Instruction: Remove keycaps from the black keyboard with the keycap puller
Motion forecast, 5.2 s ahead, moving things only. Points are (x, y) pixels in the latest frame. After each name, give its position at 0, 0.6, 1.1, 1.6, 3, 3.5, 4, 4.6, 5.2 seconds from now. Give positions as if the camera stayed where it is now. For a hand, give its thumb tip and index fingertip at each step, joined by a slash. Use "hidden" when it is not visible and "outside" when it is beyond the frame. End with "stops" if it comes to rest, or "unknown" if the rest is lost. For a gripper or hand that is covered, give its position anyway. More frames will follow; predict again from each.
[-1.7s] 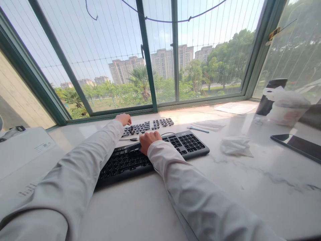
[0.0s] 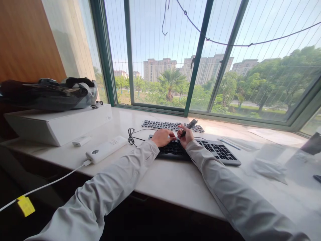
dark gray keycap puller: (189, 127) (186, 127) (185, 125) (184, 123) (178, 133) (176, 135) (180, 131) (175, 135) (172, 134)
left hand: (177, 138)/(174, 138) (174, 139)/(172, 138) (174, 140)/(173, 140) (175, 142)/(173, 140) (173, 133)/(172, 130) (171, 134)/(174, 130) (173, 134)/(174, 131) (166, 130)/(164, 128) (163, 123)/(160, 121)
right hand: (181, 123)/(179, 127) (178, 123)/(178, 128) (177, 124)/(178, 128) (175, 123)/(180, 132) (177, 134)/(177, 132) (177, 137)/(175, 133) (178, 133)/(176, 133) (178, 136)/(177, 134) (175, 140)/(175, 137)

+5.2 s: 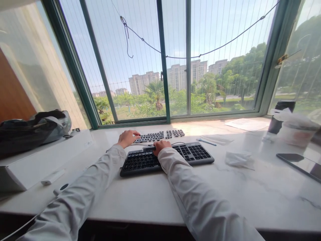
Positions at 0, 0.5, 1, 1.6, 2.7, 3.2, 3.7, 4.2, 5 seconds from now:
left hand: (141, 137)/(139, 135) (144, 133)/(144, 133) (145, 133)/(145, 133) (147, 134)/(146, 133) (147, 135)/(147, 134) (149, 134)/(148, 134) (150, 134)/(149, 135) (146, 134)/(145, 133) (146, 132)/(146, 132)

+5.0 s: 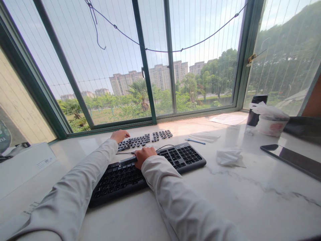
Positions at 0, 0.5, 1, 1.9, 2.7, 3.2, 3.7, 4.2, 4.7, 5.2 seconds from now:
dark gray keycap puller: (133, 153) (133, 153) (133, 153) (146, 139) (142, 142) (139, 142) (138, 140) (136, 142) (134, 144) (129, 147)
left hand: (128, 137)/(129, 137) (128, 138)/(131, 138) (128, 134)/(131, 135) (132, 158)/(133, 157) (132, 161)/(133, 160) (129, 162)/(130, 161) (131, 165)/(132, 161) stops
right hand: (135, 161)/(137, 158) (135, 161)/(137, 157) (137, 162)/(137, 157) (135, 139)/(137, 144) (131, 142)/(134, 146) (128, 144)/(129, 148) (127, 141)/(134, 150) (124, 147)/(135, 154) (122, 151)/(133, 156) (119, 156)/(127, 160)

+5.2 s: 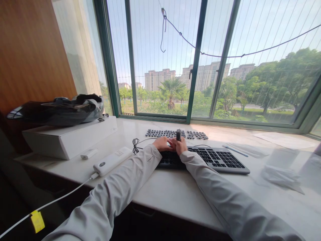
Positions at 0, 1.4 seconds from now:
left hand: (174, 151)/(173, 148) (171, 140)/(170, 138)
right hand: (169, 139)/(176, 145) (188, 142)/(187, 139)

